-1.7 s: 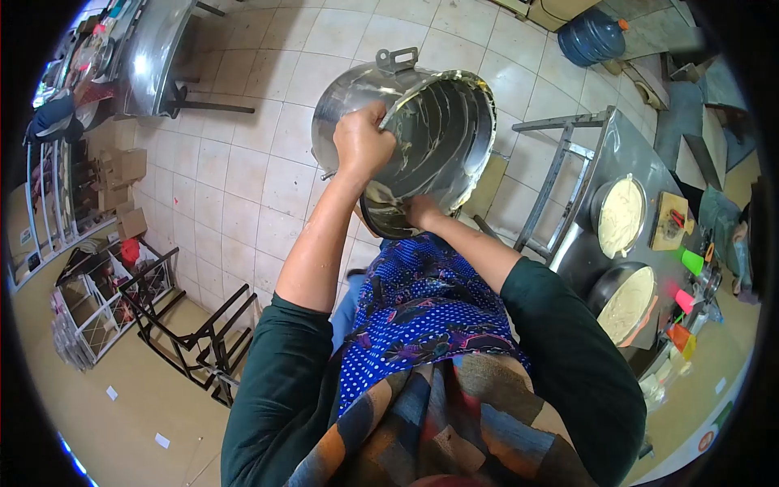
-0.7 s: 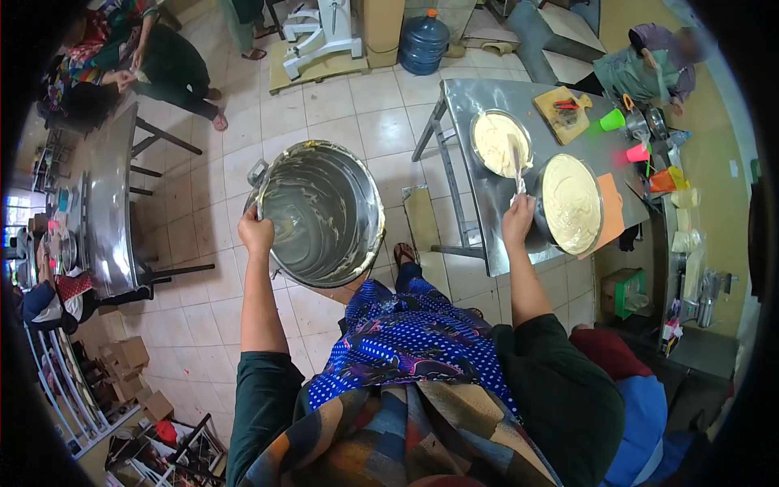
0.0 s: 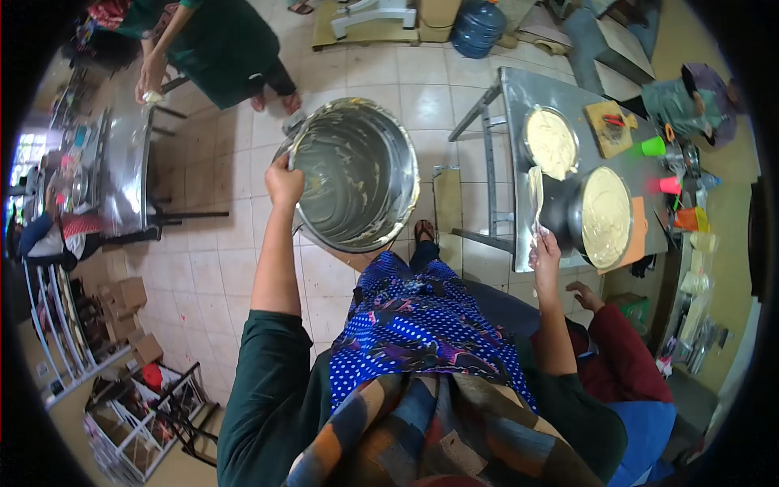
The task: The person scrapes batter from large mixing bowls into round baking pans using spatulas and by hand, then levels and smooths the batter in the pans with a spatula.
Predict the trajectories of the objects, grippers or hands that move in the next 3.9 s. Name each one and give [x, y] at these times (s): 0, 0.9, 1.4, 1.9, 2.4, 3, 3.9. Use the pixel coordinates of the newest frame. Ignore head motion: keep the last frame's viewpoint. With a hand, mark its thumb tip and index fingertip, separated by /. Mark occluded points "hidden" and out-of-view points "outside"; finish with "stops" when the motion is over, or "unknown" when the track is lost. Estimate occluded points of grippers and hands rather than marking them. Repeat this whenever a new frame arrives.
large steel mixing bowl: [351, 175] [334, 170] [330, 165] [330, 172] [326, 181] stops
pink-handled spatula: [537, 222] [366, 139] [369, 187] [325, 229] [293, 230] [294, 203] [558, 175]
left hand: [292, 170]/[291, 157] [294, 168]/[297, 154] [302, 165]/[305, 151] [277, 193]/[276, 174] [265, 205]/[264, 187] [270, 220]/[264, 202] [269, 212]/[265, 198]
right hand: [536, 237]/[534, 227] [360, 146]/[356, 141] [382, 194]/[381, 192] [338, 232]/[336, 234] [301, 233]/[294, 233] [293, 202]/[290, 206] [553, 181]/[552, 175]

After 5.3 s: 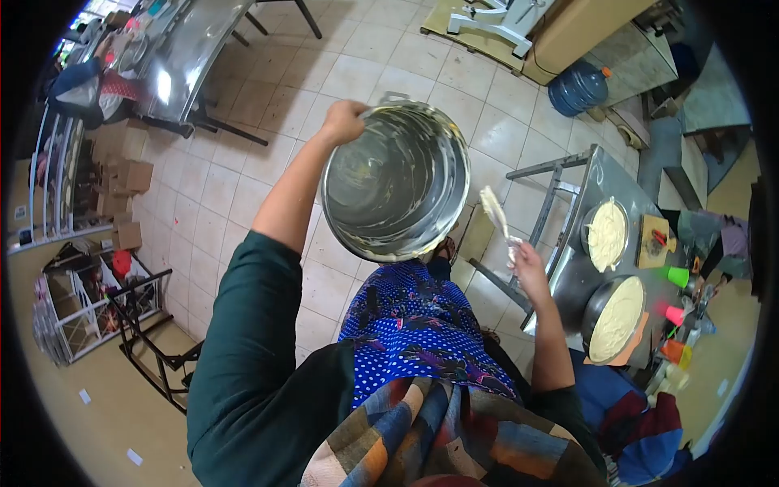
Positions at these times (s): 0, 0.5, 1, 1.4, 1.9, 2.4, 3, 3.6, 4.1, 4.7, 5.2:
large steel mixing bowl: [396, 181] [402, 174] [407, 174] [391, 180] [394, 177] [398, 168] [398, 162] [396, 161] [402, 162] [401, 174] [394, 184]
pink-handled spatula: [505, 231] [477, 194] [481, 197] [450, 150] [413, 236] [431, 158] [370, 210] [377, 178] [370, 149] [407, 196] [605, 277]
left hand: [361, 122]/[369, 112] [358, 128]/[364, 116] [383, 141]/[400, 120] [386, 133]/[402, 119] [386, 130]/[396, 114] [378, 131]/[392, 113] [374, 132]/[382, 115] [365, 135]/[375, 114] [357, 135]/[369, 116] [351, 133]/[358, 113] [327, 147]/[336, 125]
right hand: [514, 251]/[509, 242] [489, 209]/[491, 207] [499, 210]/[499, 206] [469, 170]/[466, 164] [432, 240]/[428, 237] [416, 157]/[415, 148] [377, 215]/[375, 215] [378, 183]/[379, 186] [373, 154]/[372, 156] [411, 193]/[405, 198] [599, 281]/[595, 280]

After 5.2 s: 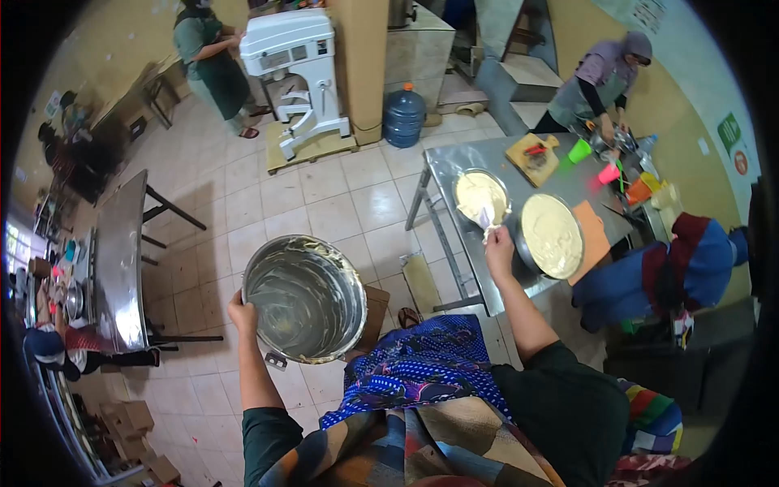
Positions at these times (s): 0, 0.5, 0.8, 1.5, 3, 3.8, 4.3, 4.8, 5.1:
pink-handled spatula: [489, 225] [493, 225] [494, 240] [510, 236] [490, 210] [490, 221] [490, 243] [480, 242] [479, 233]
right hand: [487, 232]/[485, 234] [496, 239]/[499, 234] [496, 252]/[499, 248] [513, 243]/[515, 242] [494, 222]/[496, 220] [493, 228]/[496, 228] [496, 249]/[500, 249] [475, 240]/[478, 235] [476, 237]/[473, 226]

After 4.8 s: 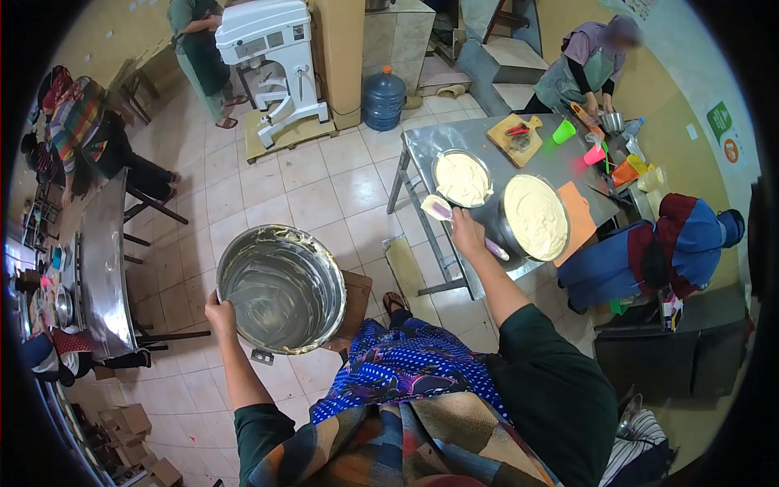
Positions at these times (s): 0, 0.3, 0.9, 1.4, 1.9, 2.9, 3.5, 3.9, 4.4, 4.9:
large steel mixing bowl: [281, 290] [281, 290] [280, 290] [279, 291] [279, 293] [278, 295] [270, 297] [262, 299] [221, 330] [157, 389]
pink-handled spatula: [460, 224] [460, 214] [472, 194] [484, 188] [467, 217] [430, 250] [293, 303] [275, 304] [233, 336] [170, 396]
left hand: [222, 304]/[218, 287] [222, 304]/[217, 287] [222, 304]/[217, 288] [222, 306]/[217, 291] [222, 308]/[217, 292] [224, 306]/[217, 292] [221, 310]/[215, 296] [222, 328]/[216, 318] [195, 358]/[191, 348] [147, 392]/[145, 389]
right hand: [455, 222]/[458, 217] [456, 219]/[453, 208] [469, 191]/[472, 191] [482, 192]/[483, 193] [470, 227]/[474, 225] [431, 248]/[431, 248] [307, 284]/[304, 277] [375, 241]/[372, 243] [358, 275]/[359, 276] [389, 329]/[389, 330]

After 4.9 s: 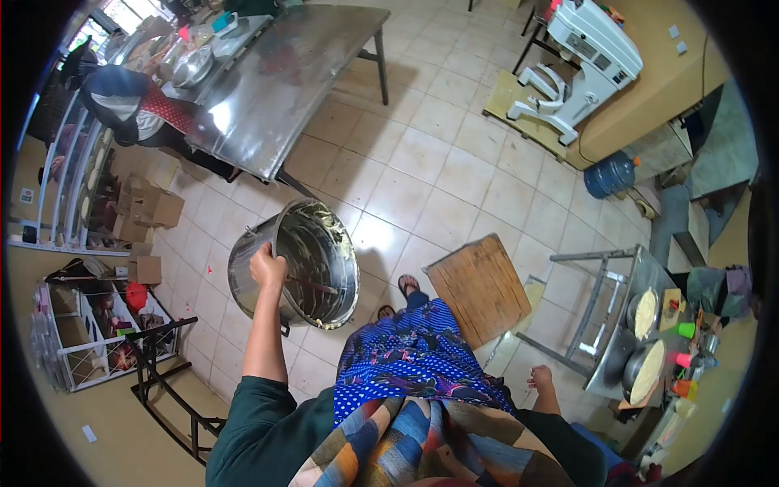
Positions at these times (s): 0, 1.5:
large steel mixing bowl: [296, 264] outside
pink-handled spatula: [309, 285] outside
left hand: [275, 257]/[274, 251] outside
right hand: [534, 368]/[532, 368] outside

